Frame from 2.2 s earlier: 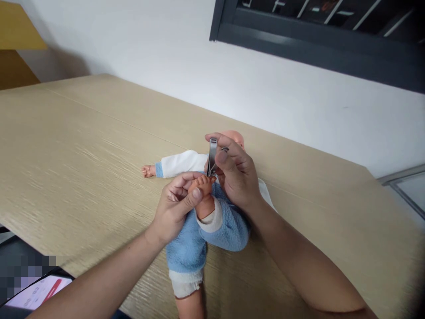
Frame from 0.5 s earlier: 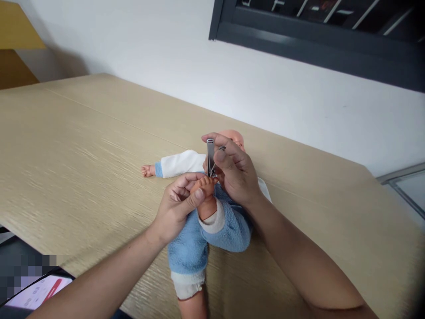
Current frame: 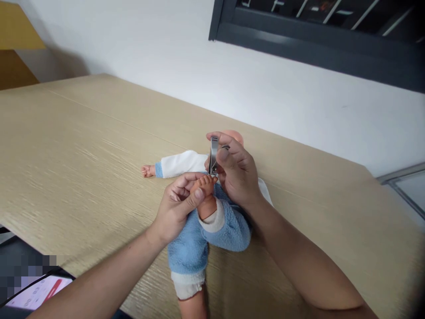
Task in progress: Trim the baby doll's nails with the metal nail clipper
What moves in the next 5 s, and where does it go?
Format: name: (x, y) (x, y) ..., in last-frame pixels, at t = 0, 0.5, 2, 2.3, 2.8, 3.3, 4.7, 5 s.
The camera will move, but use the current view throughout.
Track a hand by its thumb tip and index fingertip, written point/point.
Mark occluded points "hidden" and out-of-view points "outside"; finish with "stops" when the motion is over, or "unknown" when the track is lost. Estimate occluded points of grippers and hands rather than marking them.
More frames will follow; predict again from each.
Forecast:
left hand: (205, 188)/(208, 179) (209, 192)/(208, 180) (212, 194)/(210, 180) (211, 194)/(211, 180) (210, 194)/(211, 180) (210, 195)/(210, 181) stops
right hand: (215, 147)/(205, 135) (211, 149)/(205, 137) (207, 148)/(208, 140) (210, 145)/(207, 140) (210, 149)/(198, 145) (210, 145)/(196, 143) (202, 151)/(201, 140) (201, 153)/(201, 140)

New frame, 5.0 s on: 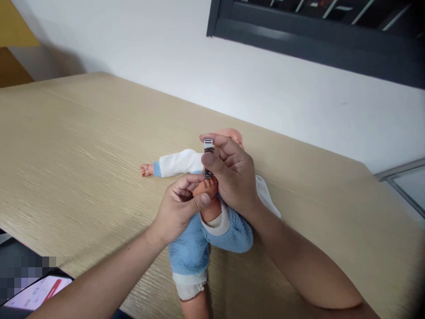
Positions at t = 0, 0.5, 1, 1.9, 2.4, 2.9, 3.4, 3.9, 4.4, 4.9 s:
metal nail clipper: (209, 154) (211, 156) (206, 157) (204, 159) (208, 154) (205, 155) (204, 155) (206, 157) (209, 158) (227, 146)
baby doll in blue and white outfit: (213, 206) (213, 205) (214, 205) (215, 206) (214, 206) (215, 207) (215, 207) (215, 207) (214, 207) (204, 209)
left hand: (212, 194)/(210, 181) (212, 193)/(211, 181) (214, 192)/(211, 180) (217, 194)/(209, 182) (212, 187)/(215, 176) (215, 189)/(220, 180) (215, 190)/(221, 182) (215, 190)/(220, 182) (216, 190)/(219, 181) (241, 296)/(251, 266)
right hand: (199, 151)/(199, 138) (211, 140)/(203, 138) (210, 139)/(194, 136) (205, 142)/(190, 143) (213, 138)/(197, 135) (194, 152)/(195, 141) (195, 155)/(196, 141) (198, 147)/(196, 141) (201, 145)/(197, 140) (232, 127)/(220, 130)

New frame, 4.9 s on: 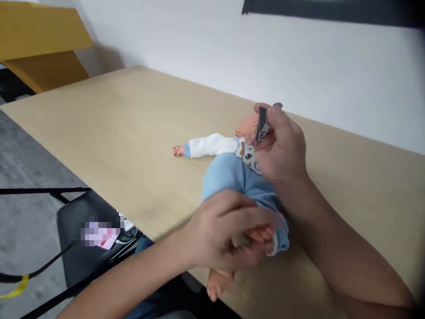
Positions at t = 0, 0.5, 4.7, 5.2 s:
metal nail clipper: (263, 123) (333, 176) hidden hidden
baby doll in blue and white outfit: (238, 177) (246, 192) (250, 193) (244, 180)
left hand: (270, 246)/(282, 223) outside/(273, 296) (231, 171)/(238, 175) (217, 136)/(226, 138)
right hand: (271, 103)/(257, 109) (319, 160)/(319, 156) (316, 122)/(296, 121) (289, 134)/(275, 133)

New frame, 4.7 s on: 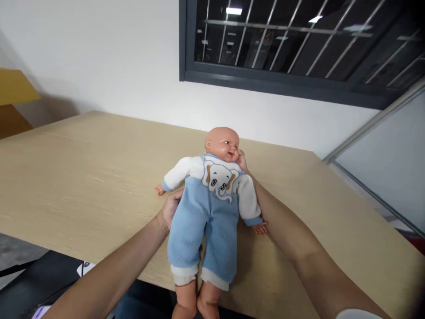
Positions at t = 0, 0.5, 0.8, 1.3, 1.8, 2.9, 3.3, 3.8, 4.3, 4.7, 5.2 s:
metal nail clipper: hidden hidden hidden (268, 193) (197, 152) (187, 152) stops
baby doll in blue and white outfit: (211, 200) (207, 192) (205, 194) (207, 192) (203, 189) stops
left hand: (193, 187)/(199, 189) (179, 162)/(186, 162) (181, 166)/(174, 161) (169, 160)/(168, 162) (176, 164)/(176, 160) (179, 159)/(186, 168) (180, 160)/(186, 169) (181, 159)/(186, 165) (182, 159)/(187, 166) (182, 158)/(187, 168) (184, 160)/(189, 161)
right hand: (234, 144)/(226, 144) (226, 152)/(218, 153) (229, 156)/(227, 158) (257, 192)/(260, 196) (198, 143)/(198, 145) (187, 151)/(189, 143) (186, 152)/(187, 143) (188, 151)/(187, 143) (188, 151)/(188, 144) stops

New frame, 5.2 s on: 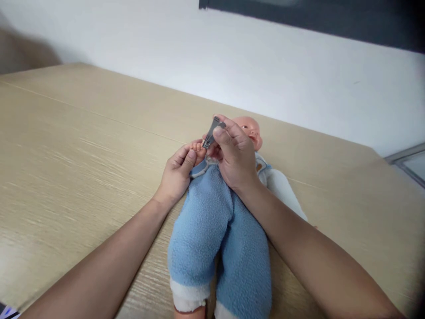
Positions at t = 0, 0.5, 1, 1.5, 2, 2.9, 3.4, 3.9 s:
metal nail clipper: (211, 133) (213, 131) (212, 132) (213, 132) (212, 134) (213, 134) (213, 135) (218, 127)
left hand: (199, 147)/(205, 147) (200, 148)/(200, 159) (202, 148)/(202, 162) stops
right hand: (213, 125)/(212, 116) (218, 124)/(215, 113) (216, 126)/(212, 113) (216, 126)/(214, 114) (214, 126)/(213, 114) (214, 127)/(215, 114) (216, 126)/(215, 115) (218, 120)/(220, 105)

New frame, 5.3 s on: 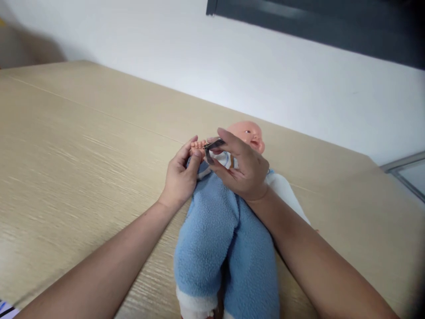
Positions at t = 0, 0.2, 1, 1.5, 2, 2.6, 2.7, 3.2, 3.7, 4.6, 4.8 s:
left hand: (203, 147)/(202, 137) (203, 146)/(200, 136) (204, 148)/(201, 138) (204, 148)/(200, 136) (207, 148)/(199, 142) (207, 152)/(200, 139) (210, 155)/(200, 137) (207, 154)/(199, 133) (208, 155)/(199, 133) (207, 152)/(198, 133) (206, 152)/(195, 133)
right hand: (206, 164)/(216, 130) (209, 159)/(213, 133) (207, 159)/(207, 144) (213, 155)/(218, 137) (208, 159)/(213, 137) (210, 155)/(211, 141) (211, 154)/(213, 139) (209, 155)/(215, 136) (210, 155)/(213, 137) stops

